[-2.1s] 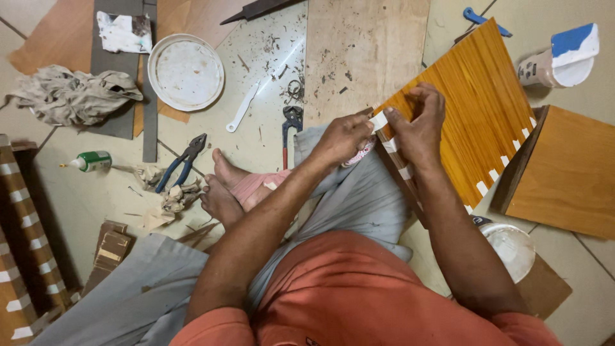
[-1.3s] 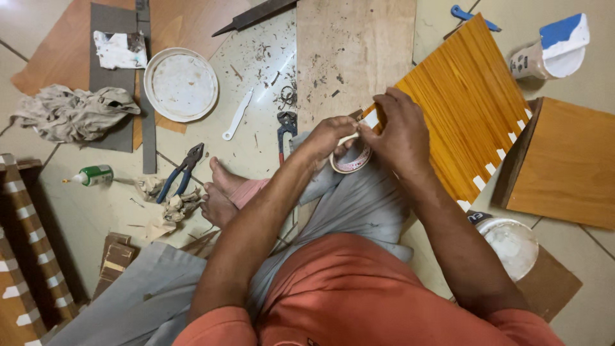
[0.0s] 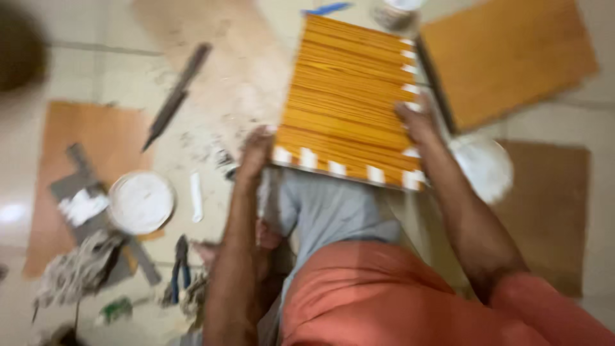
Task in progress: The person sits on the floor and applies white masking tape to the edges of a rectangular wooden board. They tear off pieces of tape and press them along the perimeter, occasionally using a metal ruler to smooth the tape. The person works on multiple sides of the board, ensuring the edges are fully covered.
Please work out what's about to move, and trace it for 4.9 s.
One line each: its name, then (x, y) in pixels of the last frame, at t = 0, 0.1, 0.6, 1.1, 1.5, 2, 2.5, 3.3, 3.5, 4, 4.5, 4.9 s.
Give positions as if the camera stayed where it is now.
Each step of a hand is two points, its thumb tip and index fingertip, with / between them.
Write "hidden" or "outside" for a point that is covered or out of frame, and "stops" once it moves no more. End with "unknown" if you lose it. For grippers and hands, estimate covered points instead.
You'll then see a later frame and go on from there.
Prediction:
glossy wooden board with taped edges: (351, 101) (353, 104) (331, 113) (314, 112) (323, 103) (315, 117) (315, 117) (315, 117) (315, 117) (315, 117) (325, 135) (319, 115)
roll of masking tape: (280, 146) (280, 144) (325, 205) (333, 205) (222, 176) (136, 202) (279, 219) (290, 188) (284, 185) (338, 209) (265, 196) (206, 236)
round white bucket lid: (140, 202) (140, 202) (140, 202) (140, 202) (140, 202) (124, 193) (341, 197) (465, 180) (479, 180) (472, 173) stops
left hand: (271, 131)/(269, 120) (285, 148)/(287, 145) (344, 193)/(346, 176) (350, 184)/(353, 176) (241, 168)/(231, 160) (137, 203)/(129, 194) (301, 239)/(292, 212) (301, 200)/(291, 176) (301, 191)/(291, 169) (343, 228)/(334, 191) (288, 203)/(267, 177) (234, 194)/(217, 192)
right hand: (394, 101)/(416, 85) (401, 104)/(414, 85) (379, 86)/(380, 53) (334, 60)/(327, 23) (352, 66)/(352, 38) (306, 213)/(302, 197) (368, 173)/(370, 136) (503, 172)/(498, 176) (504, 173)/(504, 170) (362, 207)/(356, 193) (358, 204)/(339, 184) (396, 119)/(419, 84)

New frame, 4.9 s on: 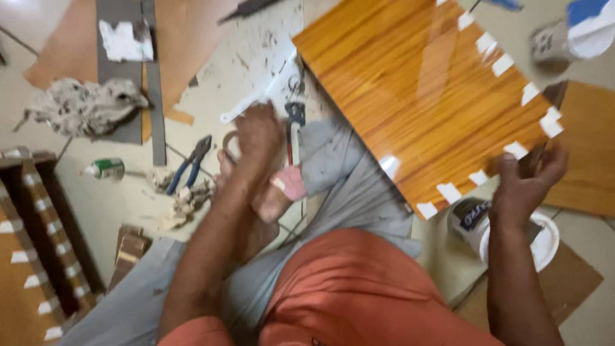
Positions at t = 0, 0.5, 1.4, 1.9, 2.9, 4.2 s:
glossy wooden board with taped edges: (428, 101) (427, 73) outside (406, 0) (392, 11) (386, 35)
roll of masking tape: (237, 146) (247, 135) stops
left hand: (285, 123)/(268, 110) (365, 83)/(358, 66) (360, 39)/(376, 33) (359, 96)/(355, 83) (315, 97)/(305, 77) (265, 117)/(261, 114)
right hand: (507, 155)/(557, 138) (511, 130)/(493, 115) (521, 15)/(504, 22) (466, 111)/(444, 97) (462, 131)/(457, 122) (338, 53)/outside

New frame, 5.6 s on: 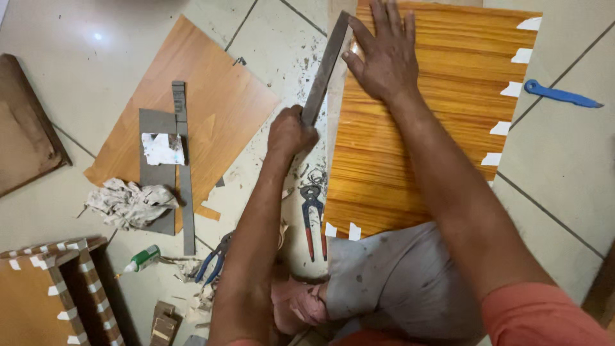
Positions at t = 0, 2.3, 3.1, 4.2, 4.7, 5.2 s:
long flat metal file: (325, 69) (374, 22) (370, 41) (354, 95) (350, 115) (343, 125)
left hand: (309, 129)/(303, 114) (339, 77)/(329, 49) (333, 110)/(325, 72) (323, 150)/(318, 111) (331, 181)/(321, 138) (331, 180)/(320, 143)
right hand: (343, 54)/(349, 21) (369, 6)/outside (362, 11)/(364, 16) unknown

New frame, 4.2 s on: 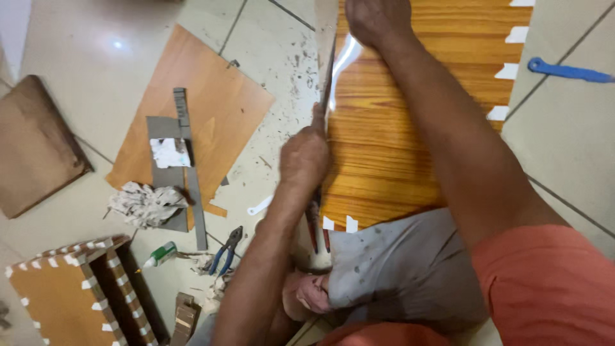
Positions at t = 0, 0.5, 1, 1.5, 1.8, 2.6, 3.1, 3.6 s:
long flat metal file: (327, 86) (328, 104) (329, 106) (322, 116) (322, 127) (323, 133) (324, 144) (322, 158)
left hand: (316, 141)/(309, 103) (325, 171)/(313, 129) (327, 170)/(315, 134) (313, 180)/(304, 147) (313, 181)/(305, 149) (317, 203)/(306, 168) (318, 205)/(311, 172) (316, 213)/(311, 182)

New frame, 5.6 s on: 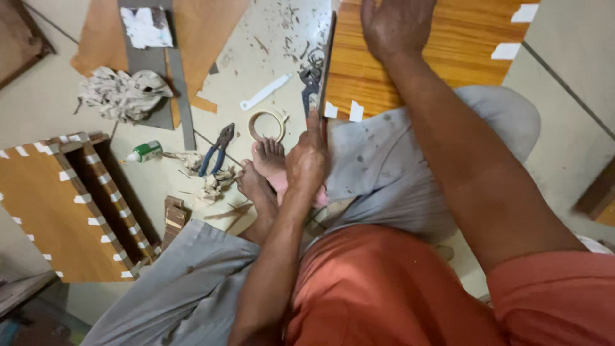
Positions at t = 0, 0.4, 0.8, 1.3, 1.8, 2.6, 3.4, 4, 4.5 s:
glossy wooden board with taped edges: (428, 48) (428, 48) (428, 48) (428, 48) outside outside (525, 43) (543, 38) (492, 42)
long flat metal file: (327, 65) (327, 65) (326, 68) outside (254, 47) stops
left hand: (320, 136)/(310, 107) (320, 137)/(311, 108) (320, 141)/(314, 110) (284, 68)/(274, 33) (348, 82)/(332, 56) outside/(369, 8) (475, 153)/(473, 140) (469, 178)/(459, 164) (464, 178)/(461, 162)

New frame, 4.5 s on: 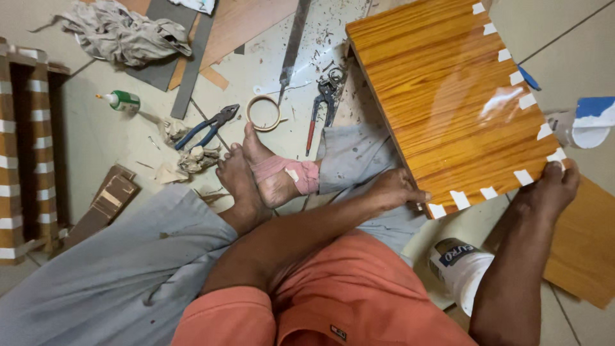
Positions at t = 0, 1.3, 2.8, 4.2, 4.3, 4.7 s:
glossy wooden board with taped edges: (452, 108) (457, 116) (443, 135) (447, 149) (449, 149) (449, 139)
roll of masking tape: (263, 112) (285, 127) (381, 226) (397, 239) (398, 240) (395, 253)
left hand: (427, 197)/(423, 187) (293, 143)/(290, 136) (402, 208)/(393, 217) (406, 211)/(412, 217) (406, 212)/(412, 218) (405, 228)/(407, 236)
right hand: (551, 164)/(560, 154) (449, 184)/(465, 165) (433, 197)/(439, 200) (409, 206)/(451, 182) stops

